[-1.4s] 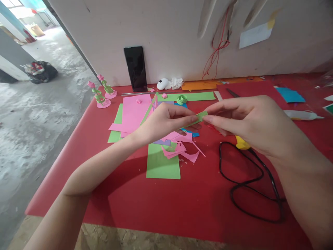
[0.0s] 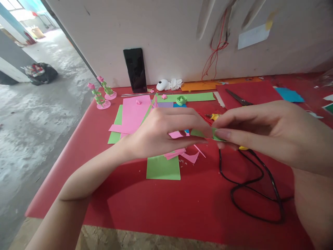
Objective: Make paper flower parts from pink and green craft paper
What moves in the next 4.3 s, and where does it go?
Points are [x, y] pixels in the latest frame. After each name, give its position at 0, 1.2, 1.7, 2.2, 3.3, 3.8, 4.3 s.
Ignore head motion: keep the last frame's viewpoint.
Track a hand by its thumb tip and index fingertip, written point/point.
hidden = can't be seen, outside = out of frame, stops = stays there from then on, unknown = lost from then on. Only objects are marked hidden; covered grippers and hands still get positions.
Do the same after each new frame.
narrow green paper strip: [208, 134] [209, 131] [208, 130] [208, 127] [209, 134] hidden [241, 140]
left hand: [204, 141]/[206, 141] [211, 142]/[203, 135] [220, 138]/[202, 138] [213, 135]/[206, 138] [218, 128]/[224, 127] unknown
right hand: [209, 130]/[209, 141] [209, 132]/[212, 146] [206, 130]/[205, 144] [209, 130]/[209, 137] [215, 124]/[220, 128] unknown

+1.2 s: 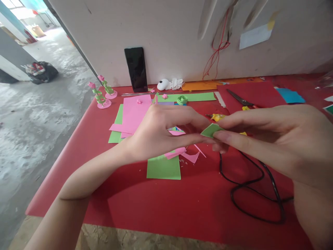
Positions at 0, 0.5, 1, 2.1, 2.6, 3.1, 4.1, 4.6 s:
narrow green paper strip: [211, 131] [211, 130] [210, 127] [212, 134] hidden [244, 141] [247, 135] [243, 138]
left hand: [213, 143]/[205, 135] [223, 138]/[204, 138] [215, 136]/[208, 138] [221, 128]/[226, 128] unknown
right hand: [211, 133]/[214, 147] [208, 131]/[207, 145] [211, 130]/[211, 137] [217, 124]/[223, 129] unknown

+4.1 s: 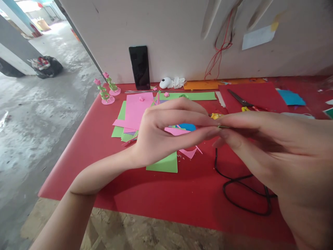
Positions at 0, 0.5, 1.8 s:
narrow green paper strip: [219, 128] [217, 130] [204, 129]
left hand: [217, 133]/[219, 135] [217, 135]/[221, 139] [213, 123]/[219, 126]
right hand: [221, 124]/[216, 127] [220, 128]/[212, 127] [213, 121]/[215, 119]

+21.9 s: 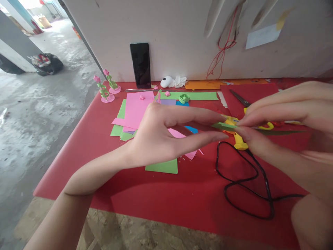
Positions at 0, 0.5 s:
narrow green paper strip: [252, 130] [240, 128]
left hand: [229, 134]/[231, 126] [223, 131]/[226, 134]

